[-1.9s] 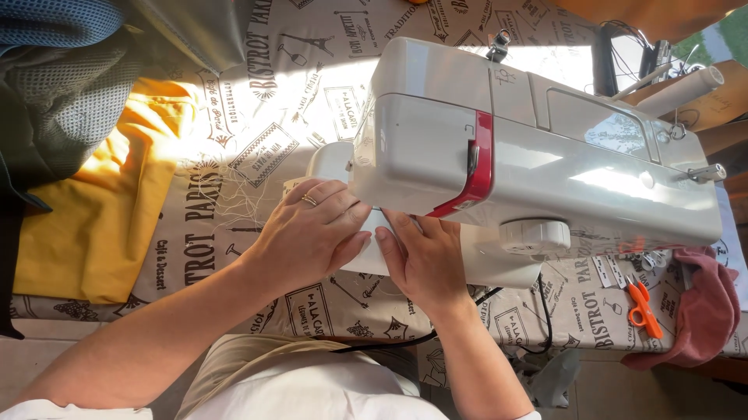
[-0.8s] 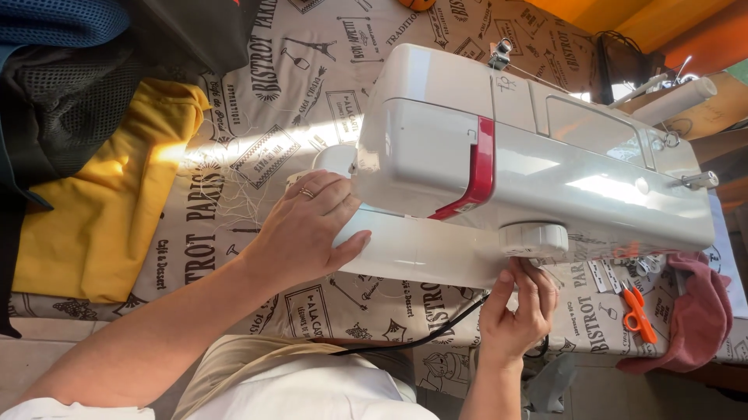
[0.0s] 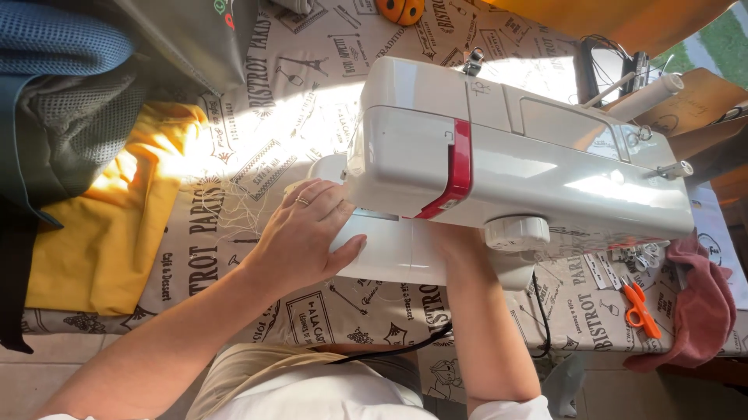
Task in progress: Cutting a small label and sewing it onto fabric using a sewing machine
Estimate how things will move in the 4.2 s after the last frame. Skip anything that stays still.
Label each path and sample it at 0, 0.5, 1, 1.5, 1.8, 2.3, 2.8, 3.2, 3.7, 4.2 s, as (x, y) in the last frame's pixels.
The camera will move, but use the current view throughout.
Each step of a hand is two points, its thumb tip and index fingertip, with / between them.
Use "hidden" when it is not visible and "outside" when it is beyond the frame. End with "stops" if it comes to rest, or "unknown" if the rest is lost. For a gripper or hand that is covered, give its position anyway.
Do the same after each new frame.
orange thread snips: (638, 307) (638, 307) (638, 307) (642, 302) (620, 326) (316, 298) (312, 293) (341, 261) (364, 277) (362, 273)
white printed label strip: (291, 188) (272, 185) (252, 182) (300, 237) (298, 226) (283, 253) (279, 254) (294, 277) (313, 281) (325, 292)
left hand: (360, 237)/(348, 210) (363, 237)/(345, 211) (342, 190)/(356, 163) (315, 199)/(295, 206) (301, 187)/(289, 198) (289, 229)/(286, 234) (289, 235)/(279, 236) (306, 264)/(306, 255) (305, 259)/(312, 262) (313, 272)/(322, 272)
right hand: (440, 213)/(425, 220) (441, 222)/(430, 219) (482, 362)/(475, 339) (642, 314)/(641, 307) (633, 341)/(610, 313) (324, 265)/(291, 270) (312, 257)/(285, 271) (307, 271)/(331, 240) (329, 276)/(348, 261) (359, 293)/(359, 269)

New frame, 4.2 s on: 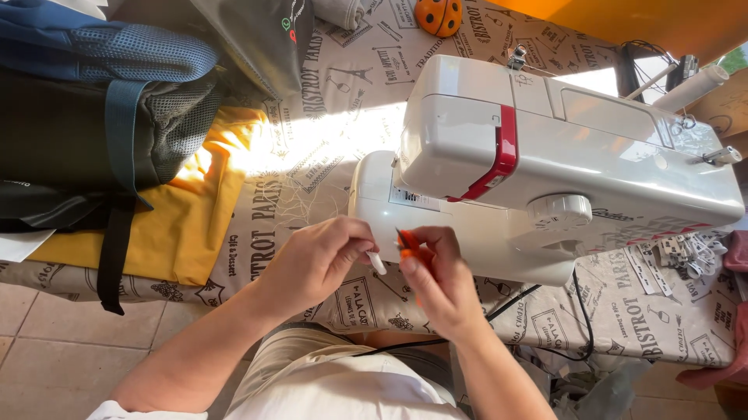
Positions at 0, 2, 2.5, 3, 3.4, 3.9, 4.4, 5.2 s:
orange thread snips: (408, 247) outside (626, 288) stops
white printed label strip: (376, 261) outside hidden hidden hidden hidden hidden hidden
white printed label strip: hidden hidden (638, 235) (702, 241) (563, 341) (487, 293) (472, 271) (446, 262)
left hand: (366, 243)/(373, 243) (298, 210)/(289, 183) unknown
right hand: (405, 266)/(404, 246) outside (630, 255)/(640, 249) (742, 234)/outside (572, 347)/(583, 331) (574, 314)/(588, 302) (590, 307)/(606, 295) (564, 302)/(570, 282)

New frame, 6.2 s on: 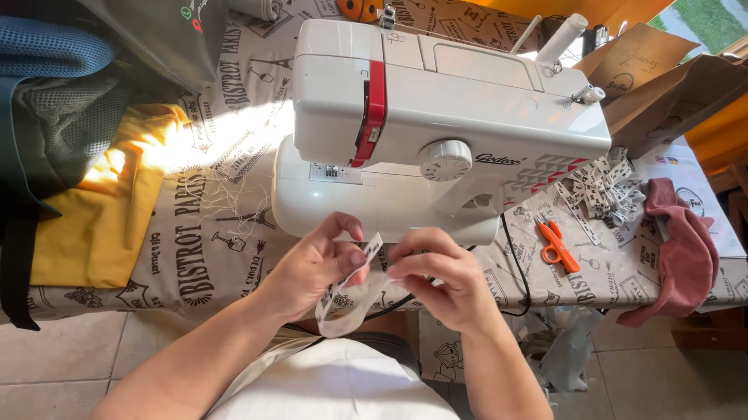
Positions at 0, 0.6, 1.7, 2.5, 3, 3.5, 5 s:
white printed label strip: (347, 297) (372, 254) (378, 242) (389, 238) (380, 244) (377, 245) (325, 197)
left hand: (363, 256)/(360, 240) (369, 255)/(366, 248) (369, 245)/(359, 251) (371, 240)/(378, 246) (366, 241)/(375, 250) (370, 245)/(374, 258) (300, 176)/(304, 175)
right hand: (397, 277)/(390, 274) (379, 255)/(376, 242) (389, 242)/(397, 226) (415, 231)/(422, 207) (394, 241)/(404, 214) (381, 245)/(409, 223) (355, 199)/(363, 198)

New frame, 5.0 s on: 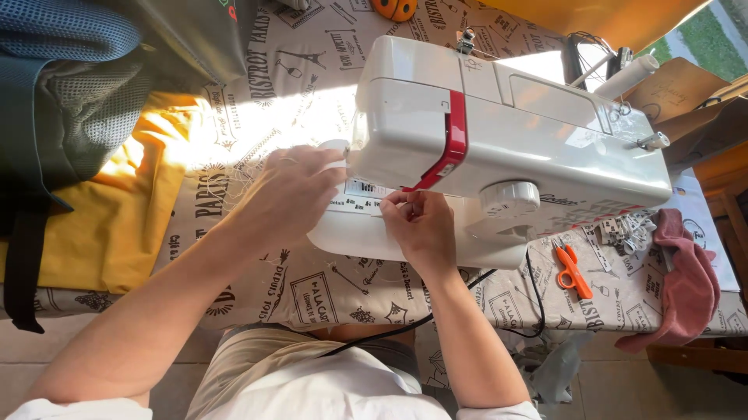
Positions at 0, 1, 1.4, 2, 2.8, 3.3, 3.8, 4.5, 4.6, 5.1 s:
white printed label strip: (356, 205) (337, 205) (351, 196) (346, 190) (341, 184) (298, 177) (299, 176) stops
left hand: (341, 186)/(343, 183) (299, 133)/(296, 128) (366, 230)/(363, 211) (365, 232)/(365, 201) (363, 233)/(366, 198) (363, 233)/(363, 195) (364, 233)/(364, 193) (365, 233)/(365, 192) stops
right hand: (388, 211)/(396, 210) (388, 205)/(389, 205) (386, 200)/(389, 209) (386, 195)/(388, 221) (386, 198)/(391, 216) (404, 196)/(403, 204) (408, 183)/(405, 195) (591, 222)/(580, 248) (693, 203)/(659, 177) (648, 184)/(636, 148)

